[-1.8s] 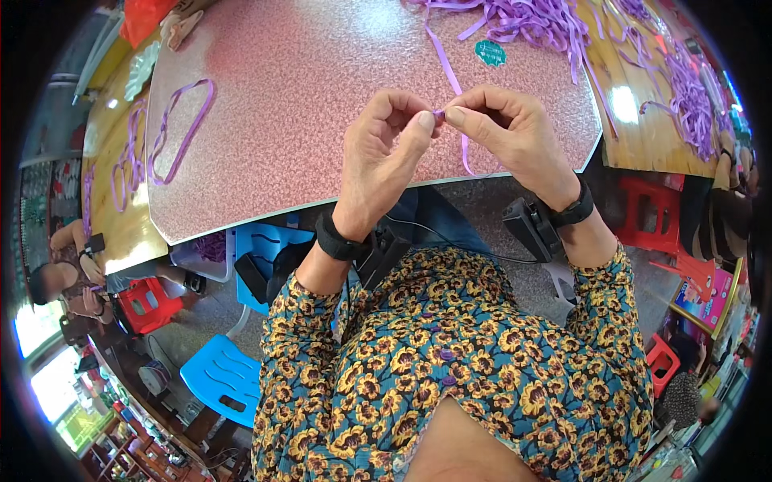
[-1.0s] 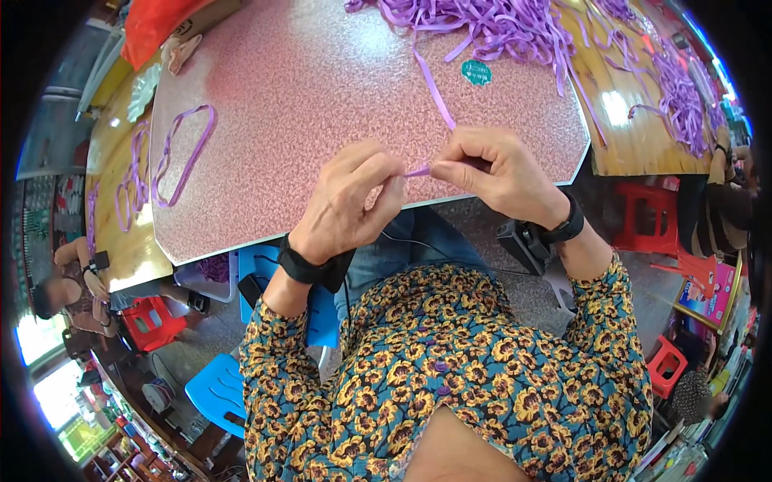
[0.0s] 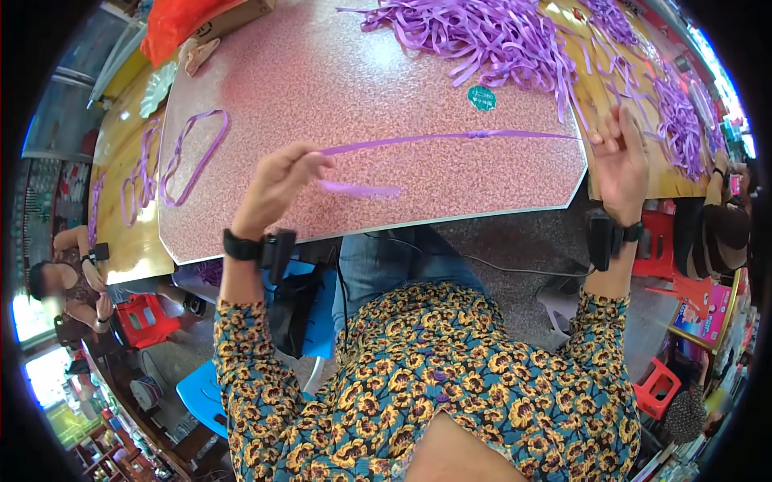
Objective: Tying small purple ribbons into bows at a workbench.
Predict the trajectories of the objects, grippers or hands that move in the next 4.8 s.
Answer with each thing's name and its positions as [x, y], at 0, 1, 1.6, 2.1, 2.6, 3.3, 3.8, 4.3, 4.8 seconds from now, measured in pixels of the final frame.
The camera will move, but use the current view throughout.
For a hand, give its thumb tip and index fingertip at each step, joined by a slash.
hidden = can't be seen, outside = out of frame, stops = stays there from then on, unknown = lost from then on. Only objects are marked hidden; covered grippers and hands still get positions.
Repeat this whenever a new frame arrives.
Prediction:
purple satin ribbon: [452, 135] [399, 165] [396, 154] [421, 149] [425, 150] [428, 168] [425, 157] [419, 151] [426, 150]
left hand: [319, 162]/[331, 163] [374, 168]/[373, 169] [380, 170]/[393, 167] [419, 189]/[420, 180] [412, 173]/[411, 166] [408, 158]/[411, 162] [407, 154]/[417, 158] [412, 156]/[408, 156] [412, 153]/[411, 133]
right hand: [630, 114]/[615, 106] [431, 169]/[430, 172] [435, 150]/[428, 146] [424, 156]/[415, 157] [439, 144]/[427, 150] [431, 172]/[420, 168] [426, 167]/[427, 154] [428, 158]/[424, 152] [441, 145]/[429, 151]

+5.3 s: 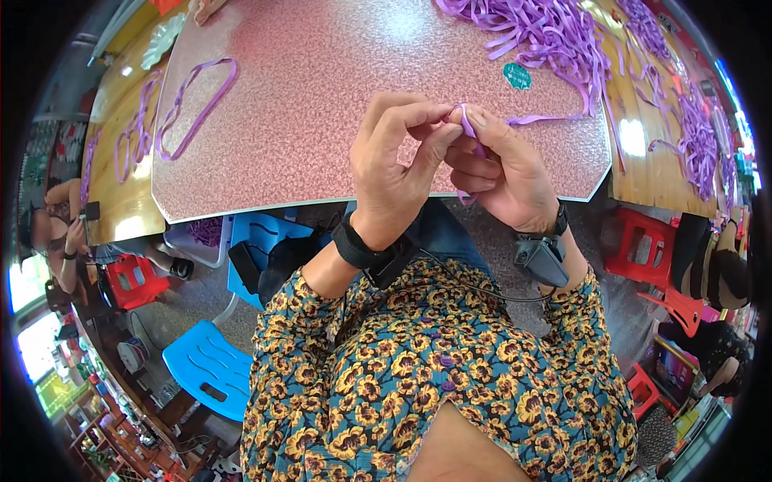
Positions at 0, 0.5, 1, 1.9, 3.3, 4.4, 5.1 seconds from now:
purple satin ribbon: [467, 124] [464, 118] [463, 119] [457, 103] [475, 113] [438, 110] [447, 111]
left hand: [455, 129]/[444, 107] [441, 125]/[438, 116] [428, 112]/[436, 107] [455, 115]/[444, 98] [450, 137]/[456, 127] [427, 121]/[405, 78] [433, 131]/[432, 106]
right hand: [479, 114]/[459, 121] [483, 110]/[457, 113] [483, 109]/[468, 113] [478, 104]/[477, 91] [483, 104]/[469, 94] [444, 121]/[446, 111] [455, 107]/[444, 114]

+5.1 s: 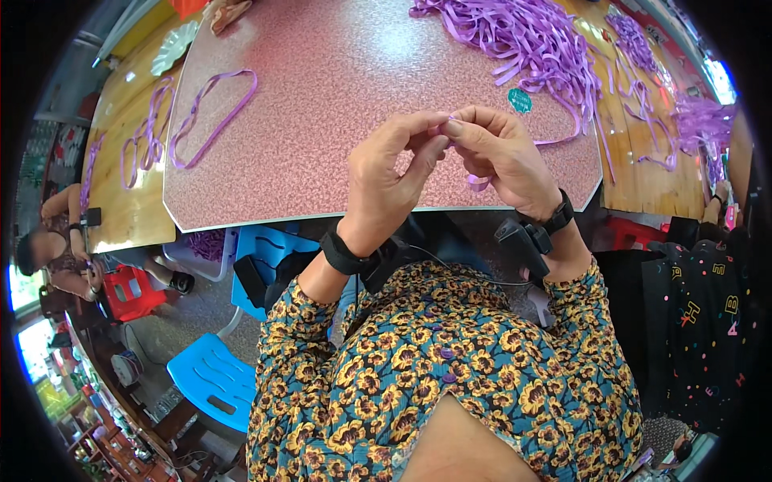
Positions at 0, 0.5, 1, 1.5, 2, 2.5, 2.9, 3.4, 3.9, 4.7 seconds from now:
purple satin ribbon: [451, 123] [451, 147] [447, 150] [442, 142] [447, 146] [452, 157] [453, 148] [448, 158] [455, 163] [444, 160]
left hand: [439, 142]/[438, 119] [436, 155]/[440, 144] [434, 152]/[436, 136] [428, 148]/[425, 139] [441, 155]/[434, 149] [444, 159]/[444, 155] [446, 156]/[445, 152] [441, 156]/[441, 154] [445, 157]/[448, 155] [438, 158]/[438, 157]
right hand: [458, 120]/[449, 126] [455, 138]/[453, 149] [450, 135]/[444, 150] [459, 150]/[451, 152] [462, 146]/[453, 146] [465, 159]/[459, 148] [470, 153]/[461, 146] [464, 158]/[455, 152] [472, 171]/[467, 165] [454, 159]/[453, 158]

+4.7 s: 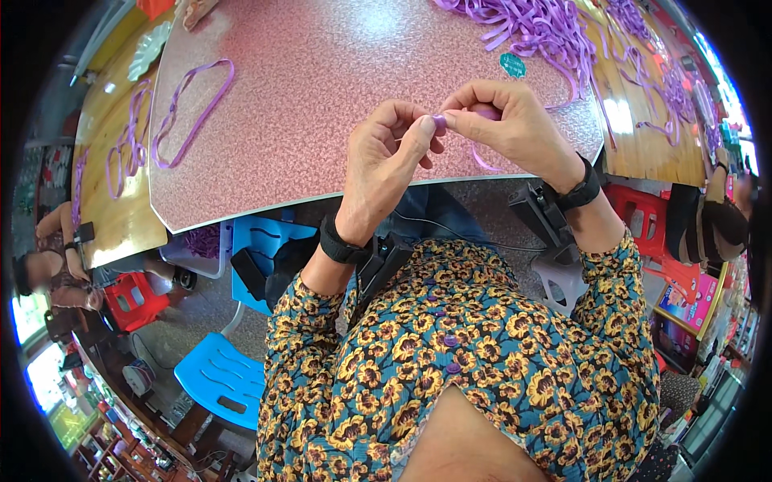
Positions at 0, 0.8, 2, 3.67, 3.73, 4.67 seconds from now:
purple satin ribbon: [439, 123] [444, 121] [446, 121] [452, 128] [450, 131] [470, 158]
left hand: [432, 120]/[432, 120] [434, 122]/[435, 120] [437, 123]/[436, 116] [446, 132]/[442, 125] [445, 132]/[441, 126] [447, 144]/[440, 131]
right hand: [450, 120]/[449, 120] [457, 116]/[449, 108] [462, 123]/[456, 118] [463, 123]/[461, 122] [462, 126]/[462, 125] [457, 128]/[458, 133]

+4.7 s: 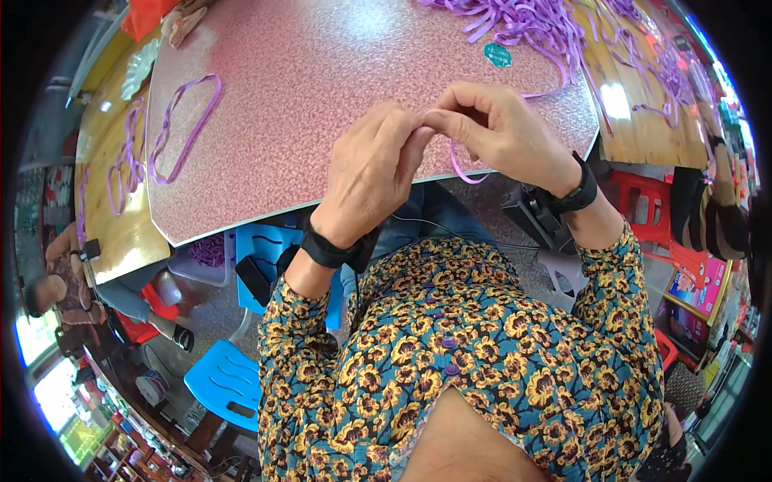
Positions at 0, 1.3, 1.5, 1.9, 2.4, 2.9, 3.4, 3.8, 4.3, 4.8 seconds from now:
purple satin ribbon: [454, 151] [430, 139] [447, 152] [430, 166] [421, 125] [386, 97] [405, 116] [413, 106] [413, 83] [412, 83]
left hand: [428, 138]/[420, 125] [432, 160]/[462, 126] [426, 165]/[451, 136] [410, 182]/[433, 159] [319, 156]/[318, 149] [182, 160]/[182, 161] [366, 167]/[377, 141] [549, 161]/[540, 114] [374, 77]/[408, 74] [210, 118]/[223, 100]
right hand: [436, 121]/[440, 126] [467, 145]/[459, 145] [454, 152]/[442, 156] [430, 176]/[420, 178] [520, 125]/[514, 123] [573, 106]/[570, 111] [583, 113]/[567, 112] [569, 129]/[544, 105] [624, 128]/[608, 109] [658, 147]/[652, 128]

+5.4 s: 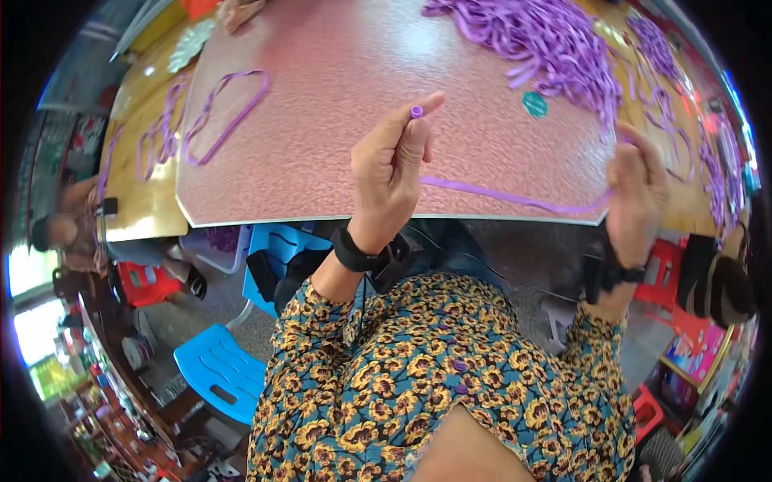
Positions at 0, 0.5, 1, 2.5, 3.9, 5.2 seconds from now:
purple satin ribbon: [513, 199] [511, 196] [515, 197] [512, 186] [500, 178] [507, 182]
left hand: [420, 121]/[431, 97] [488, 164]/[495, 143] [495, 171]/[500, 154] [507, 198]/[504, 201] [488, 188]/[490, 178] [495, 193]/[489, 179]
right hand: [626, 155]/[624, 132] [510, 153]/[496, 139] [517, 156]/[504, 146] [522, 194]/[515, 170] [505, 186]/[500, 166] [509, 187]/[519, 179]

